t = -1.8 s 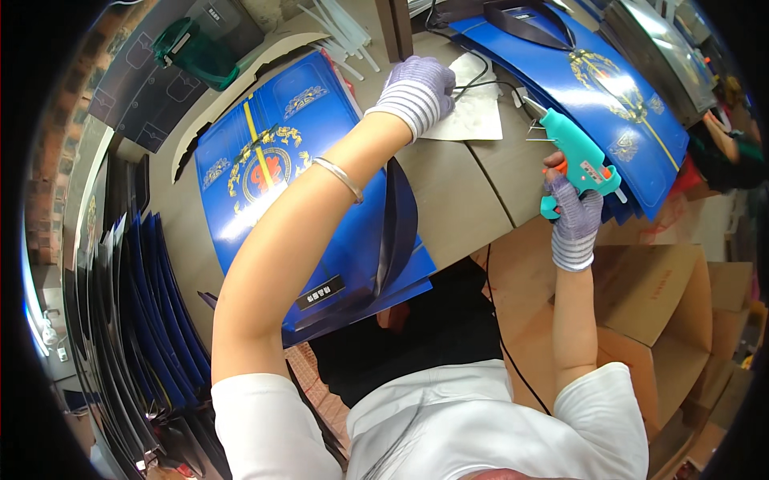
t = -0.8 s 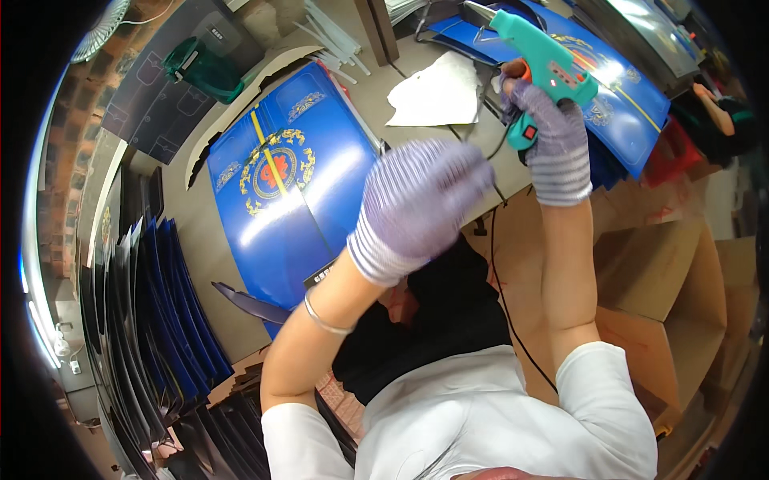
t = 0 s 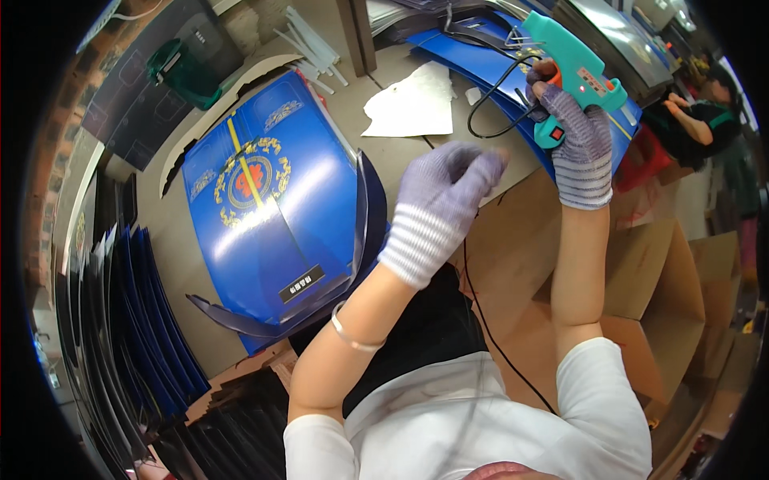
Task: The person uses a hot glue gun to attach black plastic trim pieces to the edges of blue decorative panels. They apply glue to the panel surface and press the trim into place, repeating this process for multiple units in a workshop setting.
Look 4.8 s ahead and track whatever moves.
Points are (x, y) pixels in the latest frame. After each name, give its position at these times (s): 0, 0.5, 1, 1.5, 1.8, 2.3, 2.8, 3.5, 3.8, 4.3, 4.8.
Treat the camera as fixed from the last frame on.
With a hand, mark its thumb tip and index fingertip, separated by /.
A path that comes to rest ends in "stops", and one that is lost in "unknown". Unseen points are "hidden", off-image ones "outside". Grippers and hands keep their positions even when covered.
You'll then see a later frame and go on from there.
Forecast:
teal hot glue gun: (571, 66) (609, 66) (714, 282) (721, 268) (666, 253) (379, 278) (293, 288) (315, 282) (302, 281) (297, 268) (300, 263)
black power cord: (473, 120) (514, 108) (518, 90) (544, 73) (532, 81) (400, 97) stops
curved black trim strip: (315, 305) (315, 305) (315, 305) (315, 305) (315, 305) (315, 305) (285, 325) (289, 321) (287, 321) (292, 319) (298, 316)
left hand: (494, 157)/(487, 167) (473, 205)/(487, 198) (484, 64)/(474, 91) outside/(447, 5) (400, 28)/(379, 51) (235, 340)/(226, 335) (250, 309)/(222, 300) (245, 292)/(225, 290) (243, 294)/(220, 276) (248, 291)/(223, 272) (254, 287)/(230, 267)
right hand: (540, 86)/(534, 67) (594, 89)/(593, 78) (728, 297)/(724, 280) (724, 272)/(717, 263) (663, 281)/(638, 241) (359, 321)/(375, 272) (295, 320)/(302, 283) (322, 308)/(312, 262) (307, 310)/(299, 270) (298, 301)/(299, 258) (300, 290)/(297, 250)

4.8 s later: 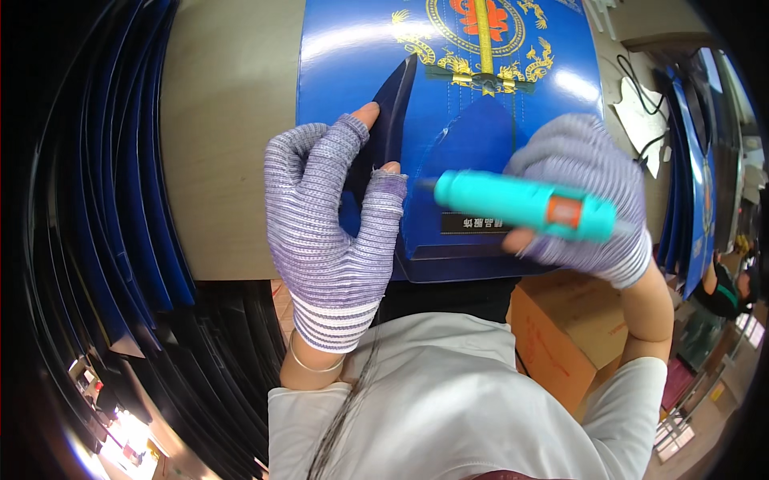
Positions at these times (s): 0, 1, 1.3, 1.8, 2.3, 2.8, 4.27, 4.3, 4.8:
teal hot glue gun: (525, 203) (556, 155) (571, 133) (559, 143) (586, 125) (579, 128) (601, 171) (606, 174) (610, 197)
curved black trim strip: (464, 266) (474, 265) (475, 263) (473, 263) (473, 261) (471, 259) stops
left hand: (394, 174)/(367, 114) (407, 173)/(393, 115) (412, 173)/(405, 114) (412, 170)/(410, 117) (419, 171)/(426, 117) (431, 159)/(440, 116) (435, 145)/(437, 121) stops
right hand: (497, 236)/(526, 180) (525, 190)/(551, 149) (542, 155)/(574, 140) (520, 169)/(571, 155) (557, 143)/(584, 133) (557, 144)/(580, 130) (575, 184)/(607, 170) (577, 193)/(609, 176) (590, 217)/(623, 201)

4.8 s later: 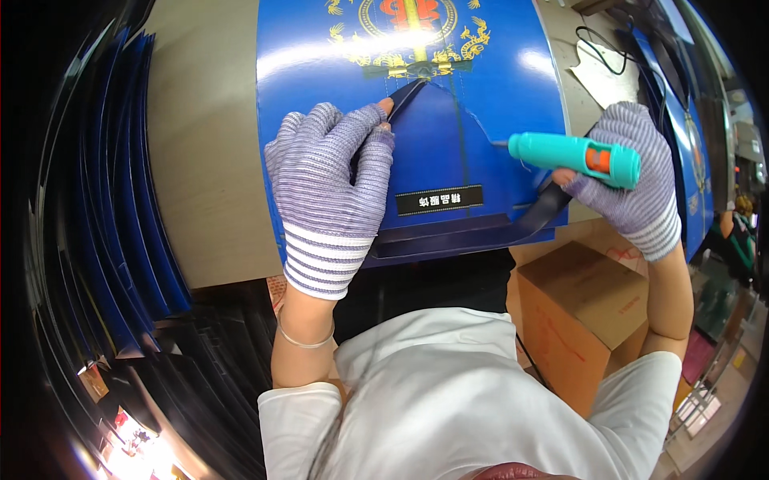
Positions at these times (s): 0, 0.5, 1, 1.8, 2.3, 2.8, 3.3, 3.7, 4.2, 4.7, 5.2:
teal hot glue gun: (572, 156) (581, 173) (579, 176) (518, 45) (558, 100) (627, 88) (636, 98) stops
left hand: (382, 132)/(382, 109) (381, 127)/(380, 106) (380, 126)/(375, 111) (385, 132)/(385, 108) (382, 135)/(381, 112) (369, 127)/(365, 106) (375, 128)/(372, 105) (380, 129)/(380, 106) (384, 131)/(384, 106) (384, 130)/(382, 103) (382, 135)/(389, 100)
right hand: (558, 182)/(593, 160) (566, 199)/(600, 170) (565, 217)/(590, 156) (514, 78)/(548, 60) (548, 134)/(564, 95) (615, 91)/(617, 85) (559, 213)/(550, 188) (512, 155)/(521, 112) (500, 157)/(489, 117) (463, 91)/(470, 78) (457, 96)/(458, 84)

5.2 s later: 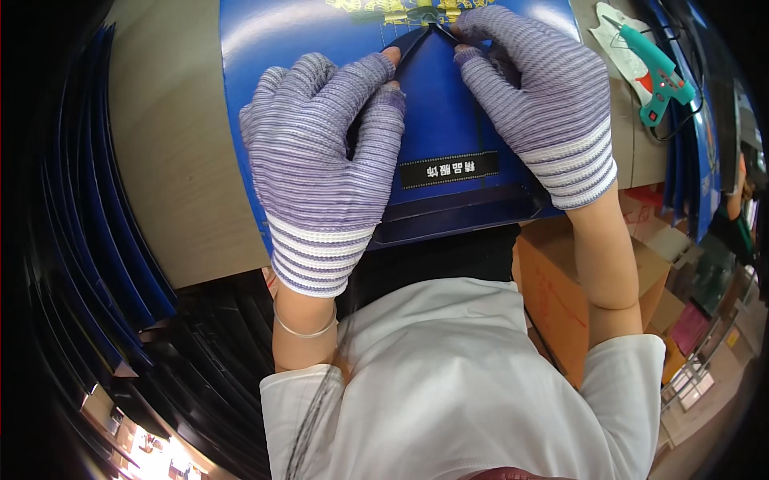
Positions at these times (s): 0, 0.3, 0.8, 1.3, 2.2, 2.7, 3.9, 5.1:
blue panel with gold emblem: (411, 53) (411, 53) (411, 53) (411, 53) (411, 53) (411, 27) (676, 208) (708, 108)
curved black trim strip: (448, 211) (451, 212) (450, 206) (450, 211) (467, 203) (474, 212) (558, 159) hidden
left hand: (378, 94)/(387, 53) (391, 97)/(387, 66) (401, 60)/(407, 29) (401, 58)/(406, 32) (401, 134)/(413, 104) (451, 238)/(486, 192) unknown
right hand: (469, 49)/(471, 35) (459, 51)/(453, 25) (454, 46)/(447, 31) (450, 41)/(445, 28) (538, 101)/(542, 51) (524, 204)/(499, 153) (732, 294)/(732, 285) (697, 164)/(710, 148)

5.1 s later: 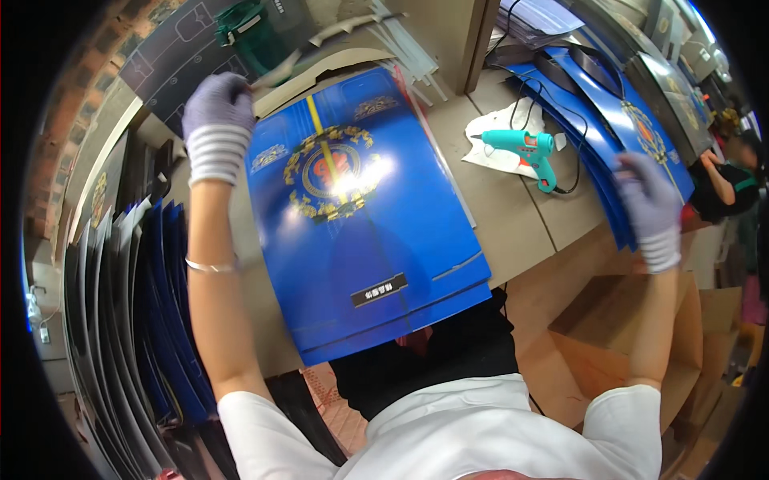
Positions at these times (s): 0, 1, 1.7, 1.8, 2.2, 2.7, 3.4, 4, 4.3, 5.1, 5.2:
teal hot glue gun: (524, 148) (400, 305) (410, 306) (434, 284) (416, 301) (436, 284) (467, 262) (468, 258) (477, 252) (539, 156) (533, 157)
curved black trim strip with tan back: (330, 32) (354, 263) (357, 264) (357, 265) (359, 263) (359, 263) (360, 262) (361, 260) (361, 260) (380, 277) (379, 279)
left hand: (244, 88)/(245, 85) (321, 306)/(319, 288) (322, 309)/(320, 287) (323, 310)/(320, 287) (322, 310)/(320, 287) (319, 313)/(319, 288) (318, 315)/(315, 292) (318, 315)/(314, 292) (315, 312)/(311, 296) (308, 304)/(298, 269) (307, 309)/(285, 272)
right hand: (619, 179)/(623, 153) (386, 330)/(404, 312) (394, 328)/(412, 312) (411, 314)/(432, 298) (398, 322)/(420, 307) (414, 307)/(437, 288) (443, 286)/(469, 271) (442, 278)/(473, 268) (463, 266)/(488, 249) (573, 177)/(581, 155) (545, 224)/(546, 203)

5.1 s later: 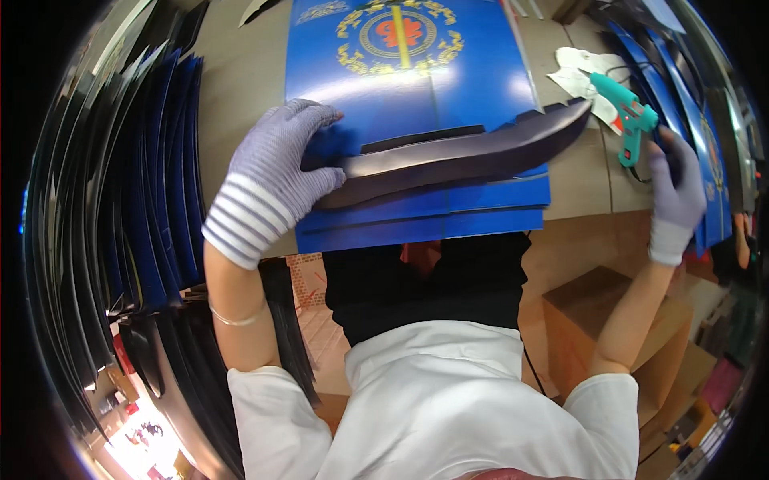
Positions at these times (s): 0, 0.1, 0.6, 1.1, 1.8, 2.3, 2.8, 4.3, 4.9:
curved black trim strip with tan back: (427, 162) (427, 163) (433, 206) (424, 216) (427, 219) (426, 213) (426, 214) (418, 219) (426, 212)
left hand: (328, 172)/(329, 126) (325, 178)/(313, 125) (357, 221)/(369, 205) (353, 231)/(368, 211) (362, 232)/(370, 214) (359, 228)/(377, 211) (382, 221)/(378, 210) (367, 219)/(368, 209) (302, 209)/(319, 183)
right hand: (653, 147)/(664, 131) (625, 172)/(634, 152) (516, 197)/(502, 180) (495, 208)/(489, 204) (507, 210)/(492, 202) (506, 203)/(484, 191) (442, 224)/(411, 207) (426, 217)/(407, 208) (545, 187)/(521, 162)

